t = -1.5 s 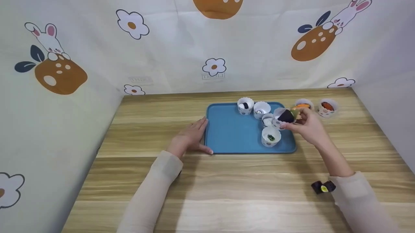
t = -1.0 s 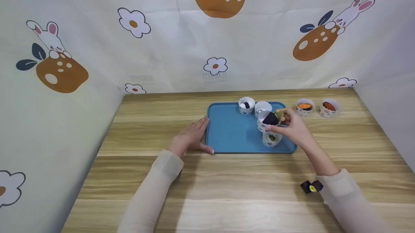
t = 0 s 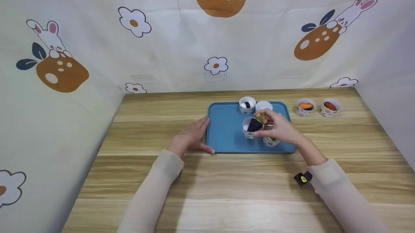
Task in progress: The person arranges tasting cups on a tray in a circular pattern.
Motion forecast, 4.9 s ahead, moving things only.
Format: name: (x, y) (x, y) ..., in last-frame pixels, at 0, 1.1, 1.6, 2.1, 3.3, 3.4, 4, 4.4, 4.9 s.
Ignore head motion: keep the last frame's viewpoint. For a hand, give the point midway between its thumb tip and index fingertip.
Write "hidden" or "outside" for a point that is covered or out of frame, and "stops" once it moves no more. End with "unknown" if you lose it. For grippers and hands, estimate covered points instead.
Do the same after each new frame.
paper cup with black seaweed hand roll: (252, 127) (250, 135) stops
right hand: (252, 128) (248, 134) (249, 136) (252, 135) (270, 122) (272, 121) (287, 105) (298, 99) (307, 95)

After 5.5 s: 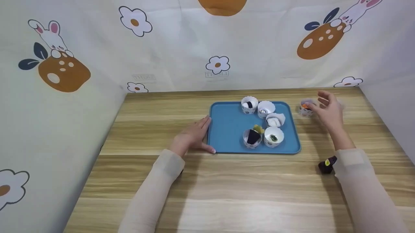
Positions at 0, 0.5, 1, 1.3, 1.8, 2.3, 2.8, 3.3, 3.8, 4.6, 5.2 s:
paper cup with orange sushi: (307, 108) (307, 108) (309, 107) (309, 107) (310, 107) (310, 105) (304, 104) (294, 104) (279, 105) (255, 111) (243, 118)
right hand: (311, 98) (309, 102) (308, 106) (309, 106) (310, 105) (311, 103) (303, 102) (292, 103) (278, 105) (253, 110) (240, 118)

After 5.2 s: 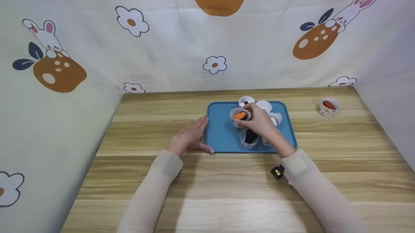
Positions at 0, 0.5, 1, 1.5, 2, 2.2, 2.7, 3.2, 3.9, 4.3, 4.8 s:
paper cup with orange sushi: (240, 117) (235, 124) stops
right hand: (238, 117) (233, 125) (233, 125) (240, 116) (253, 110) (259, 108) (275, 103) (293, 99) (314, 91) (329, 88) (332, 95)

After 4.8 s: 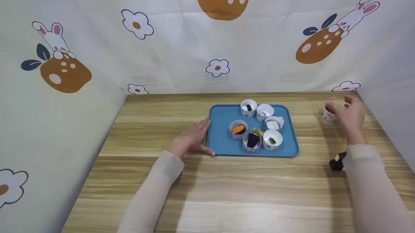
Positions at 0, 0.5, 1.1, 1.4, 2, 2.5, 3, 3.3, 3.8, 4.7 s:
paper cup with red roe sushi: (331, 111) (331, 111) (329, 109) (324, 106) (303, 100) (284, 98) (263, 100) (251, 102) (237, 107) (231, 115)
right hand: (335, 100) (332, 107) (329, 106) (323, 103) (301, 96) (282, 95) (260, 97) (248, 100) (232, 106) (227, 116)

